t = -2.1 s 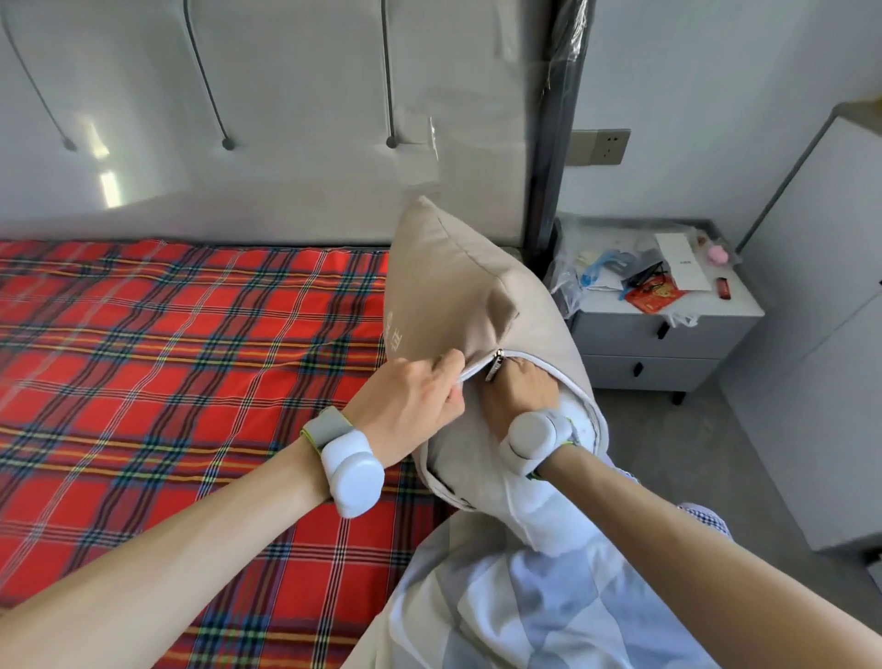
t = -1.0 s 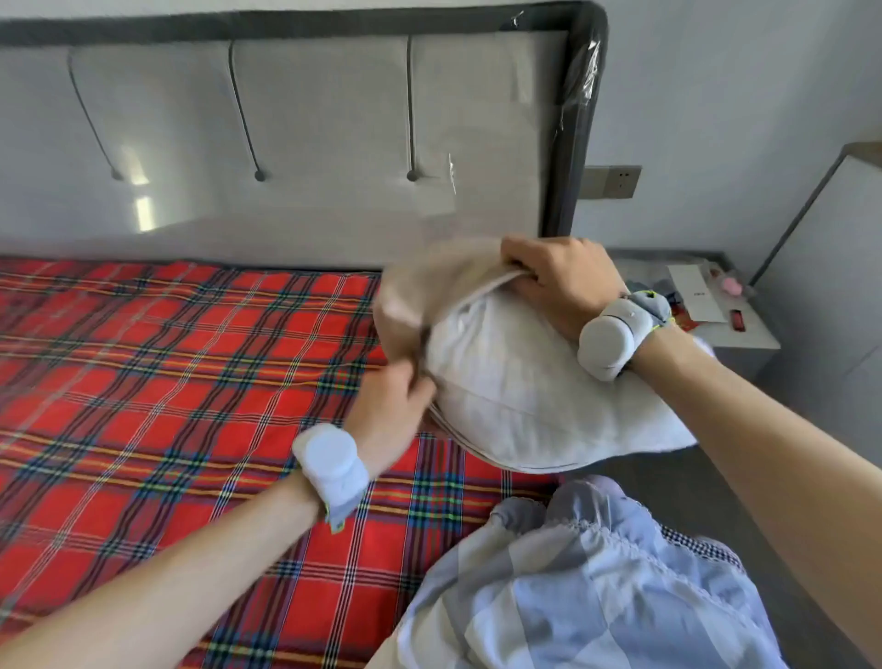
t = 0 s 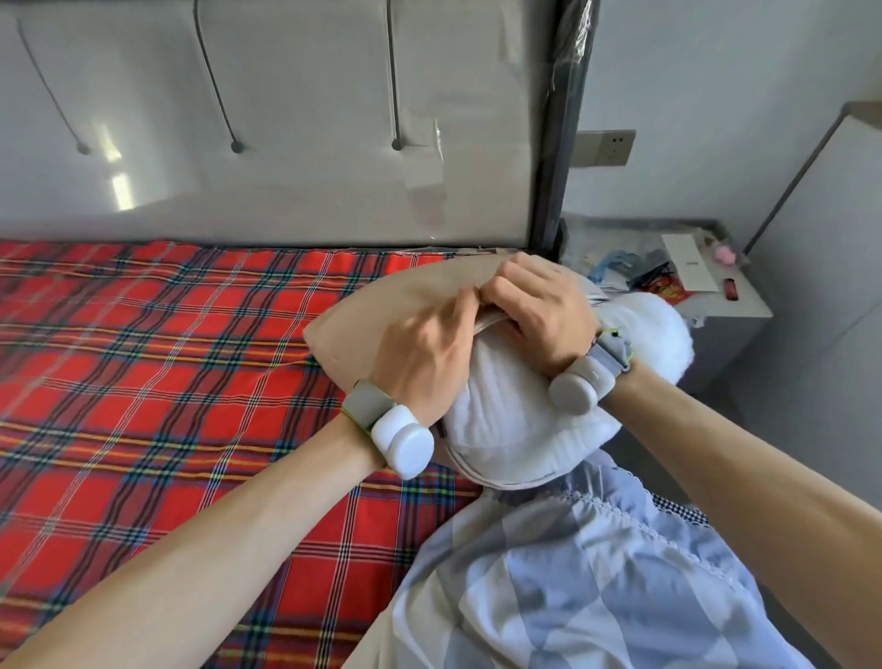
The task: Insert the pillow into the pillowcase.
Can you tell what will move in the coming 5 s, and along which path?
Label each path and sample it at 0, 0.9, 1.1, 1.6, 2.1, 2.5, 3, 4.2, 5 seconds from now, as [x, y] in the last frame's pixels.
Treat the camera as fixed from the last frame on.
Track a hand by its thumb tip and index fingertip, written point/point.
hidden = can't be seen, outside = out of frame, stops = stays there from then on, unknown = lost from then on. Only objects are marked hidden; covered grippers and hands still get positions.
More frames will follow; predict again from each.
beige zippered pillowcase: [427, 314] [408, 341] [404, 331] [412, 339] [420, 360] [428, 379] [415, 380] [412, 399] [405, 398]
white pillow insert: [531, 393] [505, 387] [501, 386] [500, 402] [491, 456] [510, 497] [498, 480] [494, 318] [488, 346]
left hand: [452, 324]/[461, 301] [444, 369]/[447, 369] [431, 348]/[435, 342] [441, 368]/[445, 372] [458, 427]/[461, 392] [541, 398]/[545, 388] [520, 417]/[508, 418] [423, 307]/[413, 356] [376, 253]/[376, 254]

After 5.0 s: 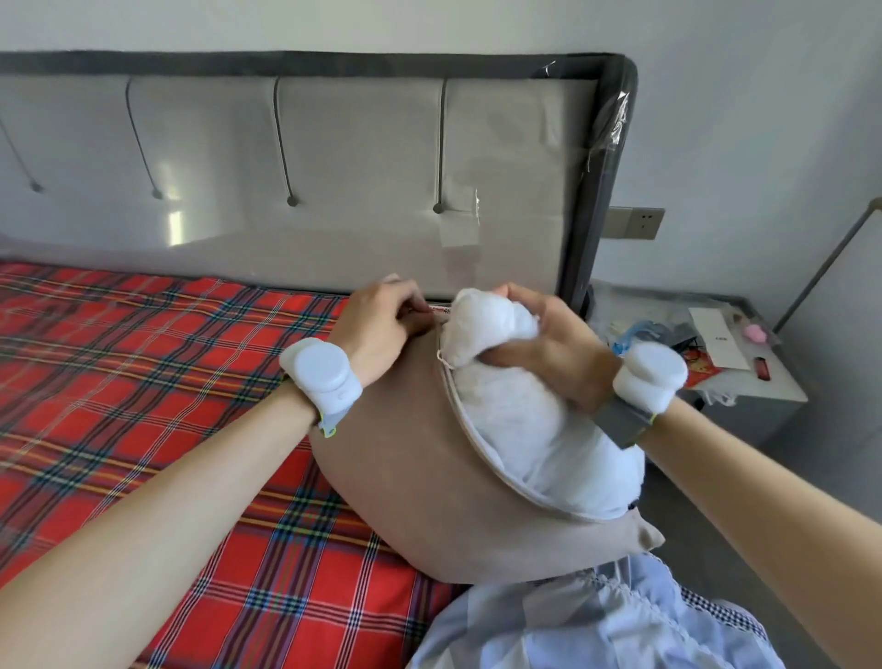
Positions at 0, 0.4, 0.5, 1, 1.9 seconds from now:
beige zippered pillowcase: [441, 462] [438, 468] [438, 471] [433, 490] [400, 509]
white pillow insert: [531, 421] [526, 448] [519, 451] [508, 471] [483, 479]
left hand: [426, 319]/[426, 321] [445, 341]/[447, 335] [443, 346]/[438, 345] [402, 333]/[404, 335] [371, 336]/[380, 327]
right hand: [477, 367]/[483, 337] [491, 388]/[485, 362] [486, 394]/[481, 367] [445, 401]/[427, 368] [382, 367]/[391, 375]

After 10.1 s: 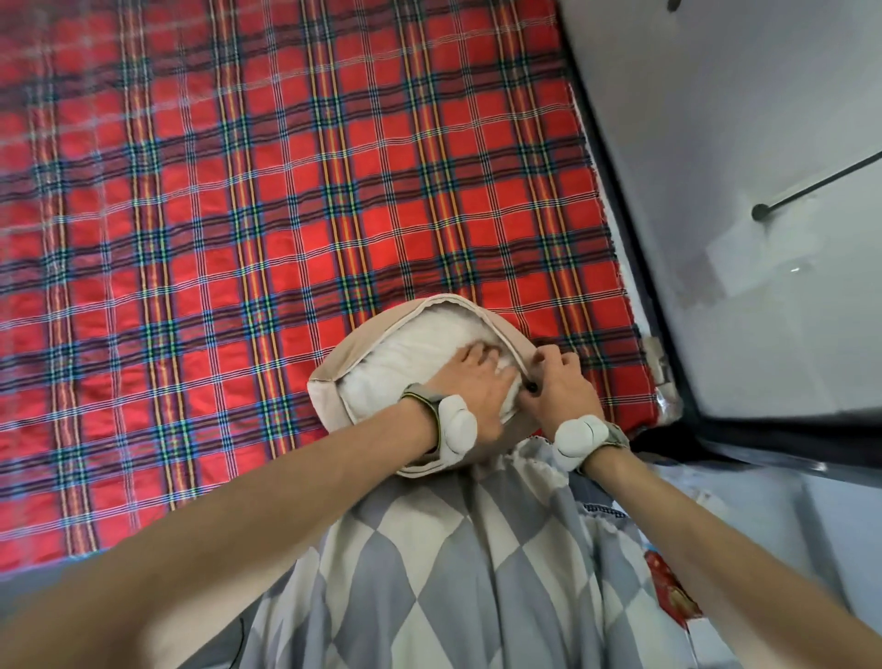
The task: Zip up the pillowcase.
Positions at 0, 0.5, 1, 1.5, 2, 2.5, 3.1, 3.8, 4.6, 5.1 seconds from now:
beige zippered pillowcase: [427, 386] [435, 401] [438, 392] [445, 373] [438, 378] [436, 369] [426, 364] [425, 351] [425, 333] [424, 340]
white pillow insert: [413, 370] [425, 389] [416, 377] [423, 387] [410, 391] [403, 376] [385, 342] [387, 328] [386, 300] [390, 310]
left hand: [496, 412]/[509, 365] [486, 409]/[493, 374] [494, 401]/[496, 378] [499, 327]/[504, 325] [494, 319]/[494, 323] [479, 331]/[483, 339] [470, 323]/[475, 317] [462, 308]/[467, 307] [470, 286]/[475, 288] [473, 291]/[478, 280]
right hand: [521, 392]/[539, 366] [527, 397]/[537, 384] [494, 415]/[502, 385] [476, 399]/[486, 363] [452, 386]/[460, 369] [462, 367]/[470, 349] [463, 356]/[467, 341] [457, 349]/[469, 320] [459, 328]/[468, 306] [453, 332]/[461, 307]

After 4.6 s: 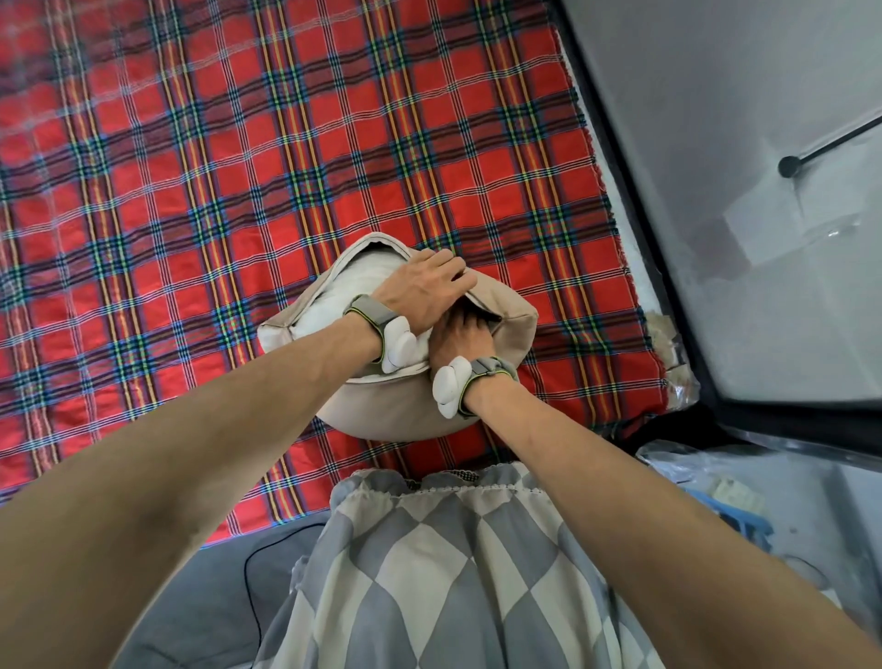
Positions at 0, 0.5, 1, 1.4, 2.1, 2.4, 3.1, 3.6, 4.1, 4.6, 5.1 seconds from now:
beige zippered pillowcase: [400, 342] [401, 348] [402, 371] [398, 363] [390, 371] [384, 381] [392, 399] [390, 398] stops
white pillow insert: [356, 306] [361, 316] [356, 351] [367, 351] [365, 368] [359, 378] [357, 399] [355, 401] [349, 403] [360, 421] [348, 404]
left hand: [447, 284]/[455, 285] [453, 288]/[459, 274] [457, 338]/[442, 341] [459, 325]/[446, 330] [446, 337]/[449, 345] [435, 351]/[444, 367] [457, 397]/[459, 392] [442, 373]/[448, 382] [462, 386]/[435, 391] [453, 392]/[437, 393] [458, 381]/[437, 387]
right hand: [441, 331]/[451, 303] [434, 336]/[443, 306] [441, 358]/[444, 341] [471, 377]/[463, 359] [462, 357]/[463, 354] [452, 363]/[456, 360] [459, 372]/[461, 375] [461, 377]/[466, 376] [456, 372]/[457, 373] [466, 389]/[467, 384] [459, 374]/[458, 373]

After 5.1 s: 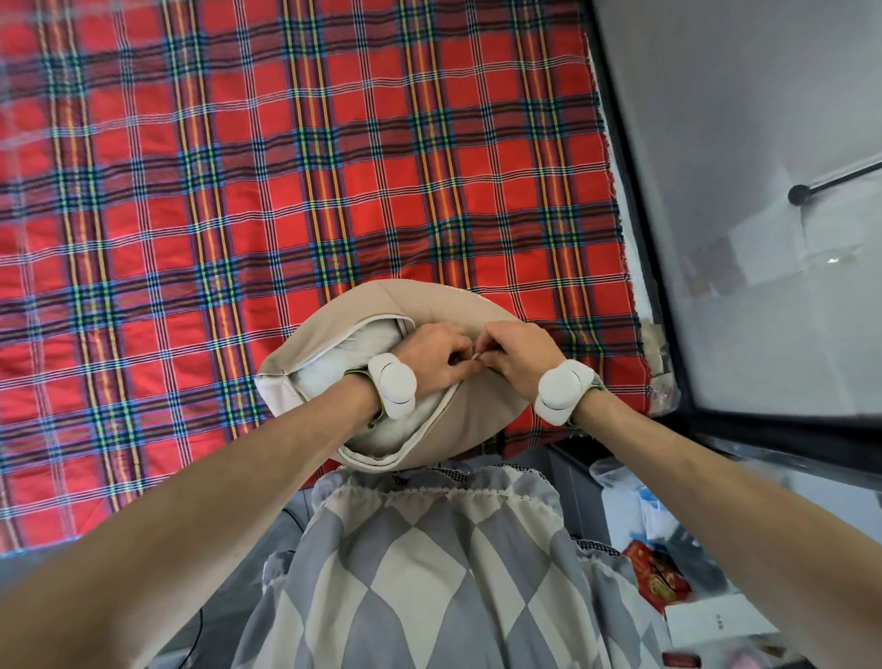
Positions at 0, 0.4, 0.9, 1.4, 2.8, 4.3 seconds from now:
left hand: [480, 362]/[456, 367] [482, 366]/[456, 366] [474, 370]/[453, 371] [477, 378]/[459, 378] [479, 374]/[465, 375] [446, 368]/[451, 362]
right hand: [481, 355]/[479, 354] [481, 356]/[479, 353] [511, 378]/[498, 366] [510, 367]/[526, 364] [490, 360]/[498, 388] [453, 377]/[458, 398]

